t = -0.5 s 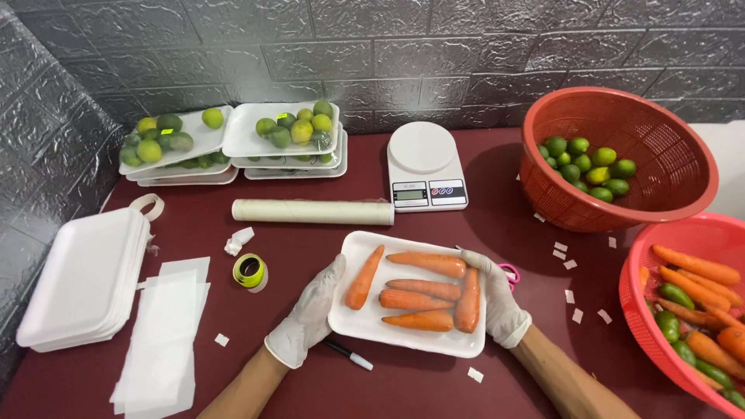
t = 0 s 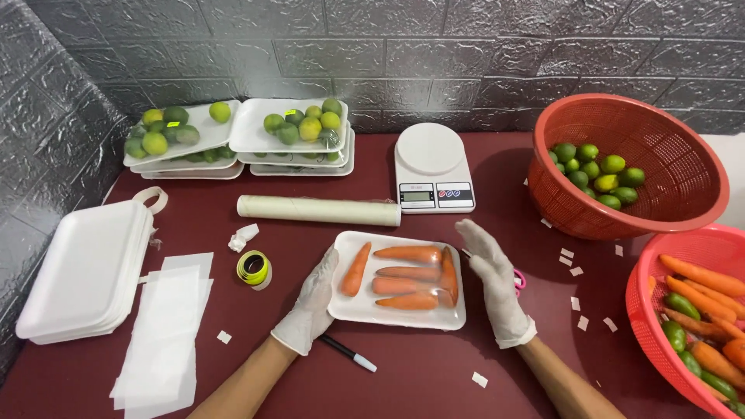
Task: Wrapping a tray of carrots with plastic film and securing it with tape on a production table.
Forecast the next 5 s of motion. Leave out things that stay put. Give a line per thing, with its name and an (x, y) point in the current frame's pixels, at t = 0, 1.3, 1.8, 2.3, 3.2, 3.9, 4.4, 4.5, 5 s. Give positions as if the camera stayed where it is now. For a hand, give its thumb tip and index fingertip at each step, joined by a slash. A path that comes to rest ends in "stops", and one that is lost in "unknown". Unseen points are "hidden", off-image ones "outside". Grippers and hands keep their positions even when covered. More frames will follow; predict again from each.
roll of neon yellow labels: (254, 269) (341, 254) (398, 290) (392, 288) (391, 289) (399, 299) (393, 291) (393, 291) (391, 297)
left hand: (338, 246)/(347, 240) (327, 250)/(339, 226) (394, 296)/(396, 266) (390, 298)/(387, 258) (383, 299)/(391, 286) (400, 306)/(408, 285) (384, 297)/(393, 275) (383, 296)/(393, 277) (391, 293)/(401, 292)
right hand: (468, 257)/(464, 221) (417, 307)/(413, 261) (406, 315)/(419, 265) (421, 297)/(426, 277) (419, 305)/(424, 275) (421, 303)/(421, 296) (431, 298)/(429, 296) (429, 299)/(428, 298) (415, 315)/(411, 303)

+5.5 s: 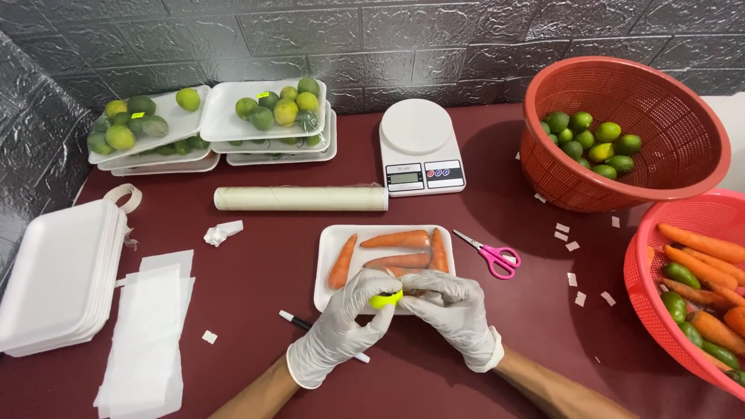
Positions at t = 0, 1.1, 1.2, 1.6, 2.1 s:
roll of neon yellow labels: (385, 299) (322, 242) (319, 239) (304, 230) (269, 241)
left hand: (385, 301)/(398, 290) (331, 244)/(328, 223) (330, 241)/(327, 223) (313, 233)/(311, 213) (281, 238)/(267, 215)
right hand: (399, 304)/(400, 289) (411, 268)/(406, 261) (411, 267)/(407, 260) (415, 265)/(401, 256) (424, 262)/(396, 258)

